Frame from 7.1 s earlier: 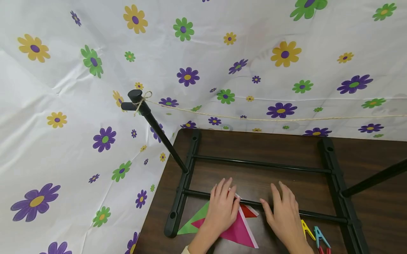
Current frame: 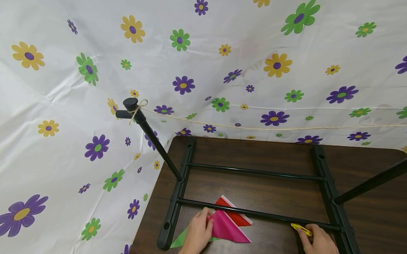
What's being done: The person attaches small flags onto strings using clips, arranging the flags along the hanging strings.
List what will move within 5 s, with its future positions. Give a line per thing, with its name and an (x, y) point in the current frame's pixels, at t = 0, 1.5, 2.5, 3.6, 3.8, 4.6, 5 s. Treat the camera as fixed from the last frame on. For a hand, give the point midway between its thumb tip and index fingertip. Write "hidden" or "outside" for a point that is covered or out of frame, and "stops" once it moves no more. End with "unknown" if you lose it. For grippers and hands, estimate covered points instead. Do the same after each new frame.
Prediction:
pink triangular flag: (227, 228) (228, 234) (230, 232) (225, 225) (220, 224) (219, 232) (215, 235)
left hand: (216, 220) (219, 228) (222, 227) (221, 220) (219, 218) (223, 218) (221, 222)

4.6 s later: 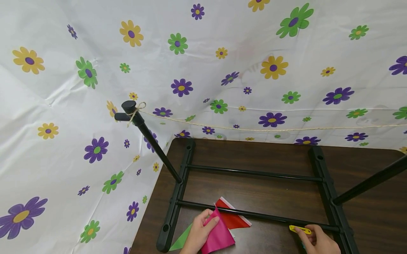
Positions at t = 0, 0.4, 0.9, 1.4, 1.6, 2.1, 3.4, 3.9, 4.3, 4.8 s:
pink triangular flag: (218, 234) (214, 236) (220, 231) (222, 228) (222, 223) (223, 216) (235, 224) (235, 213) (234, 214) (235, 222)
yellow clothespin: (301, 230) (301, 231) (300, 231) (300, 229) (300, 229) (300, 227) (299, 228) (301, 225) (302, 222) (305, 219)
left hand: (222, 220) (220, 223) (221, 218) (221, 218) (221, 215) (223, 210) (231, 211) (231, 209) (228, 207) (232, 211)

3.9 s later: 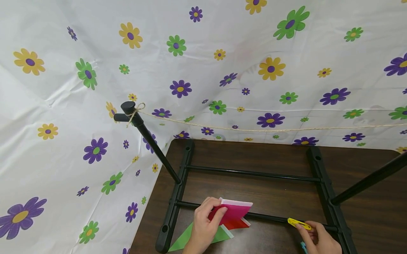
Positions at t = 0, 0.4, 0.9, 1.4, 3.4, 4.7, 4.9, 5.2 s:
pink triangular flag: (234, 212) (233, 214) (234, 222) (242, 218) (246, 206) (254, 196) (253, 194) (257, 189)
yellow clothespin: (300, 224) (300, 222) (303, 218) (303, 219) hidden (323, 204) (325, 202) (326, 198)
left hand: (230, 209) (227, 207) (231, 211) (229, 208) (231, 205) (238, 193) (238, 189) (240, 184)

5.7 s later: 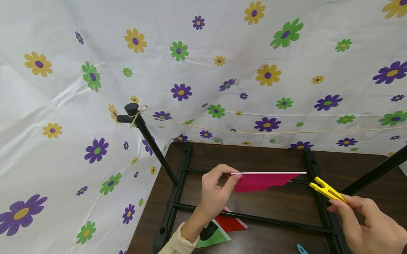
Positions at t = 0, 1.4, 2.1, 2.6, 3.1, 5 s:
pink triangular flag: (262, 181) (292, 156) (295, 151) (302, 148) (305, 147) (310, 150)
yellow clothespin: (328, 190) (362, 150) (355, 135) (356, 129) hidden (371, 135)
left hand: (244, 175) (273, 149) (280, 142) (288, 136) (291, 134) (303, 133)
right hand: (347, 200) (390, 160) (381, 145) (387, 134) unknown

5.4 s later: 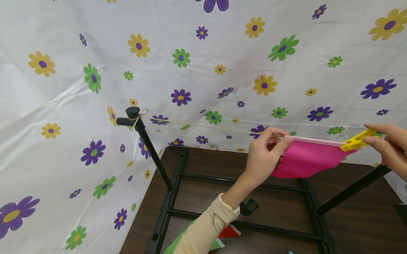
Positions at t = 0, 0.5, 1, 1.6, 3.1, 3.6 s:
pink triangular flag: (305, 157) (308, 156) (316, 157) stops
left hand: (294, 140) (292, 141) (287, 140) (270, 154) (217, 184) (219, 203)
right hand: (374, 128) (374, 128) (373, 128) (375, 129) (347, 179) (325, 200)

